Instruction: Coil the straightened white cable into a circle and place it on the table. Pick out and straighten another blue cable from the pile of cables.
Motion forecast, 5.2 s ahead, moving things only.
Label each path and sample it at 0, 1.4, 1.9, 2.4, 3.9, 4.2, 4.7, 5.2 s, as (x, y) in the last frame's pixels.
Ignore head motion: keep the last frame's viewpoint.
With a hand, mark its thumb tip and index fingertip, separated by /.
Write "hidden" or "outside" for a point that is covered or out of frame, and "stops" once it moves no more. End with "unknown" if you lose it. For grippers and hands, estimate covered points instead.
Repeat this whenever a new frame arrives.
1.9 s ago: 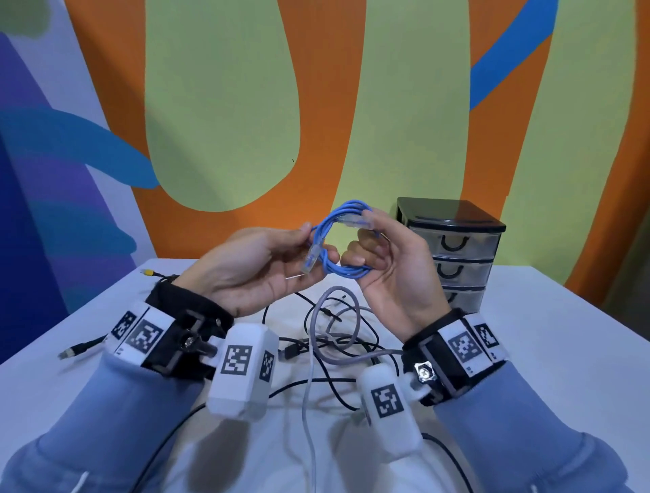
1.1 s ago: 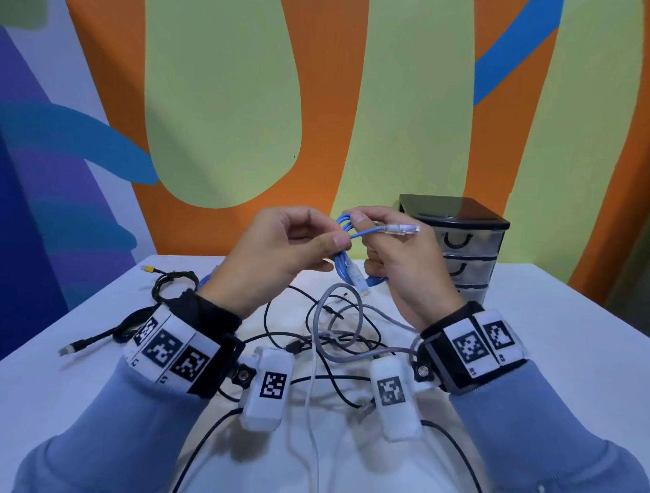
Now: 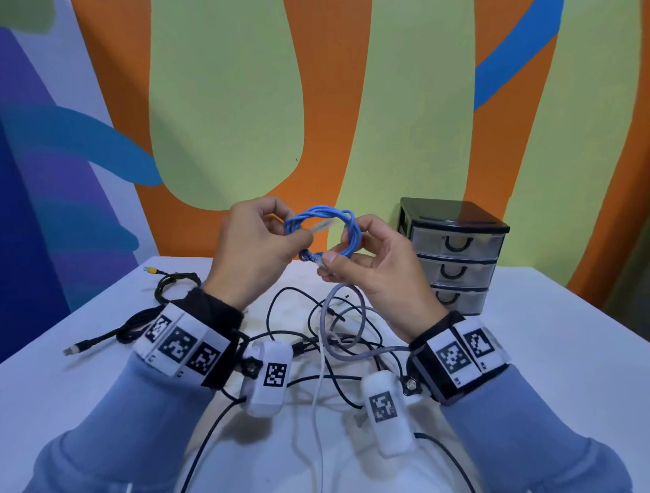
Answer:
blue ethernet cable: (323, 234) (280, 283) (286, 285) stops
thin black USB cable: (315, 344) (315, 344) (362, 301) (335, 247) (345, 320) (326, 280) (302, 235) (322, 261)
gray ethernet cable: (345, 325) (354, 335) (376, 294) (372, 315) (385, 304) (365, 288) (373, 282) (367, 285)
long thin white cable: (315, 407) (312, 391) (359, 367) (364, 366) (373, 358) (347, 376) (386, 403) (376, 400)
left hand: (313, 232)/(295, 230) (271, 270)/(263, 269) (343, 242)/(341, 257) (266, 161)/(273, 179) (363, 297)/(355, 288) (297, 197)/(306, 226) (173, 142)/(202, 170) (256, 194)/(267, 194)
right hand: (329, 258)/(345, 246) (323, 287)/(337, 313) (373, 229)/(367, 256) (356, 281)/(338, 235) (366, 233)/(367, 223) (346, 291)/(330, 235) (394, 295)/(351, 290) (374, 271)/(373, 247)

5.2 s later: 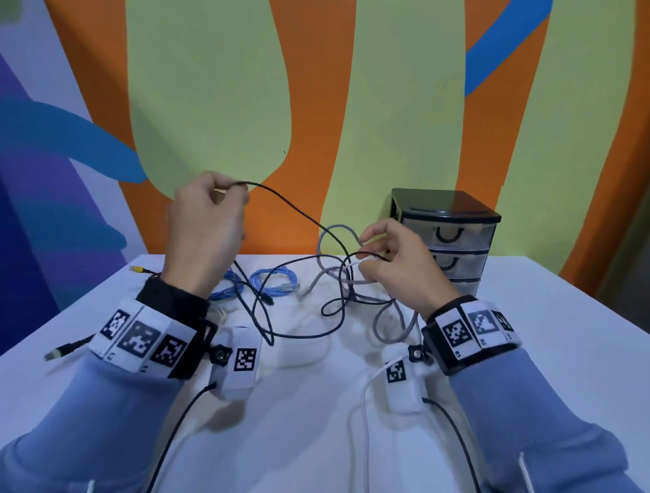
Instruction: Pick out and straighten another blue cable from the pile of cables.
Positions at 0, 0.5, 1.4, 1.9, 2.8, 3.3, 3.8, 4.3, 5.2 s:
thin black USB cable: (300, 259) (319, 300) (288, 201) (245, 173) (287, 211) (323, 293) (354, 256) (355, 253) (353, 236)
gray ethernet cable: (355, 280) (376, 299) (347, 301) stops
long thin white cable: (366, 396) (368, 395) (398, 416) stops
left hand: (239, 188)/(250, 189) (339, 268)/(350, 257) (224, 141)/(228, 155) (128, 119)/(146, 140) (203, 164)/(216, 181) (338, 242)/(343, 252) (239, 312)/(251, 311) (253, 318)/(257, 313) (367, 191)/(358, 186)
right hand: (363, 265)/(362, 241) (345, 257)/(342, 253) (339, 276)/(325, 233) (369, 222)/(371, 226) (425, 181)/(413, 194) (343, 230)/(339, 251) (400, 202)/(388, 221) (393, 199)/(380, 216) (398, 187)/(378, 202)

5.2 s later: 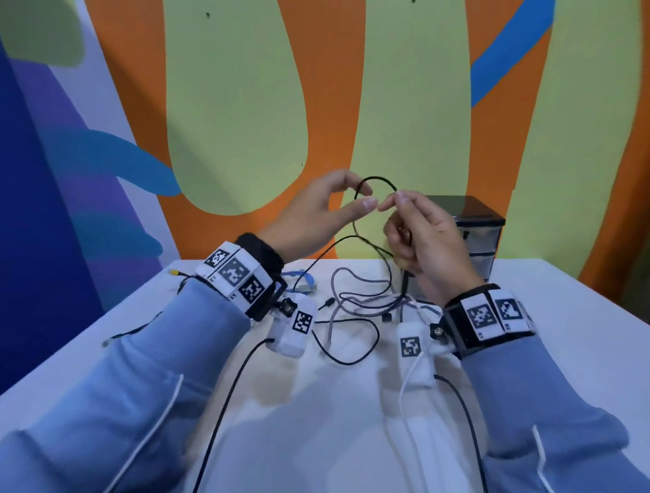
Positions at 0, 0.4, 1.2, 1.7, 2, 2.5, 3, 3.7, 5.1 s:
thin black USB cable: (357, 239) (324, 226) (347, 257) (353, 302) (350, 228) (357, 274) (360, 267) (366, 250) (387, 233)
long thin white cable: (402, 396) (402, 396) (402, 396) (402, 396) (421, 326) (290, 208) (310, 221) hidden (249, 287)
left hand: (373, 199)/(366, 195) (269, 129)/(273, 136) (321, 186)/(329, 179) (371, 259)/(394, 241) (395, 296)/(399, 303) (253, 135)/(263, 140) (310, 217)/(305, 222) (348, 190)/(358, 203) (375, 238)/(380, 262)
right hand: (400, 196)/(383, 209) (380, 208)/(362, 225) (362, 237)/(341, 233) (410, 212)/(395, 220) (409, 209)/(394, 221) (438, 208)/(421, 226) (459, 199)/(440, 210) (418, 191)/(409, 209) (419, 185)/(385, 172)

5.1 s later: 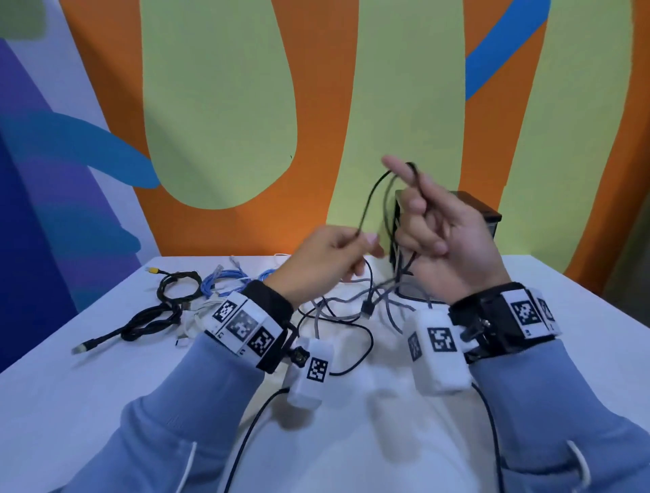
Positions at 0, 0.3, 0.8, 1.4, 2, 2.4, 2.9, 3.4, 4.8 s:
thin black USB cable: (384, 229) (444, 226) (363, 240) (437, 222) (383, 233) (423, 200) (451, 208) (395, 202) (378, 231)
left hand: (371, 234)/(375, 259) (410, 288)/(421, 281) (320, 178)/(307, 188) (406, 281)/(407, 280) (361, 226)/(344, 256) (339, 264)/(356, 232) (320, 245)/(326, 234) (374, 204)/(386, 213) (335, 200)/(332, 197)
right hand: (419, 178)/(383, 164) (469, 174)/(466, 154) (380, 229)/(368, 251) (464, 180)/(453, 166) (403, 203)/(409, 226) (460, 166)/(434, 152) (477, 169)/(470, 171) (427, 183)/(417, 201) (376, 217)/(377, 239)

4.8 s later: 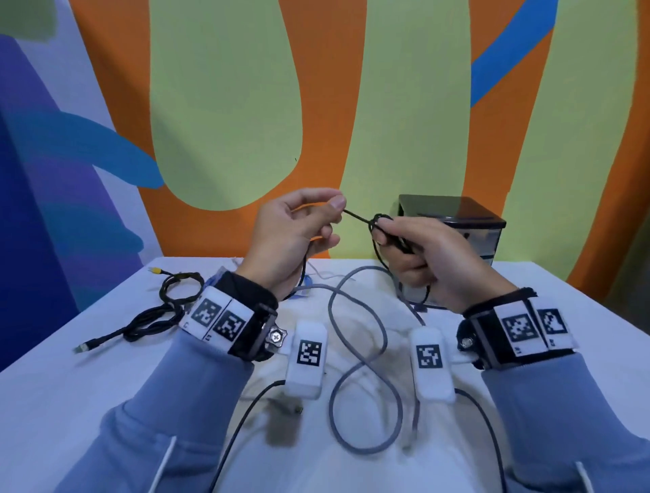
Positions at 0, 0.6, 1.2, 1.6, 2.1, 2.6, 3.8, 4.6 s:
thin black USB cable: (384, 236) (440, 217) (481, 212) (393, 230) (410, 232) (381, 253) (365, 253) (353, 250)
left hand: (341, 204)/(338, 200) (331, 274)/(365, 242) (345, 227)/(330, 221) (351, 193)/(366, 222) (390, 262)/(377, 285) (368, 242)/(367, 225) (349, 236)/(363, 246) (355, 226)/(355, 239)
right hand: (382, 221)/(383, 244) (484, 187)/(486, 196) (455, 198)/(451, 215) (393, 223)/(409, 249) (436, 184)/(403, 175) (367, 228)/(371, 261) (371, 207)/(362, 241) (366, 213)/(351, 235)

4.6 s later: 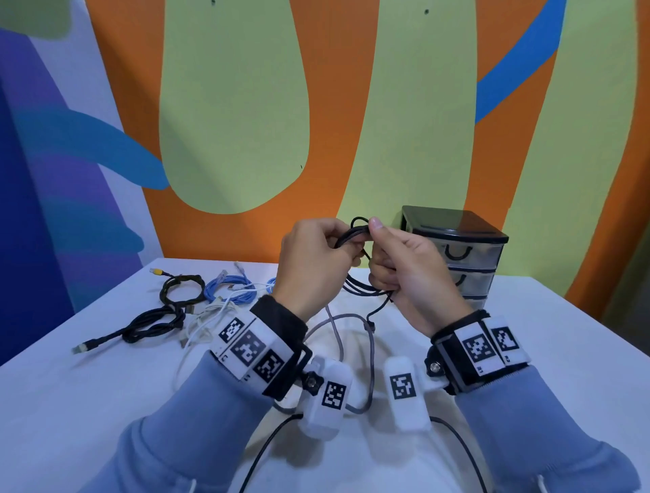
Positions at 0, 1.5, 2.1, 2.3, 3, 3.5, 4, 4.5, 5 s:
thin black USB cable: (360, 259) (387, 242) (387, 245) (397, 235) (412, 221) (417, 218) (401, 231) (398, 234) (373, 245)
left hand: (361, 235)/(361, 248) (359, 243)/(375, 241) (372, 254)/(379, 219) (382, 260)/(380, 216) (371, 244)/(371, 242) (367, 253)/(363, 253) (374, 233)/(371, 228) (383, 243)/(377, 235) (366, 256)/(364, 235)
right hand: (374, 223)/(359, 244) (420, 215)/(412, 233) (413, 218)/(404, 221) (427, 210)/(414, 211) (446, 207)/(447, 223) (452, 204)/(444, 209) (439, 214)/(428, 226) (434, 210)/(406, 222) (406, 205)/(377, 211)

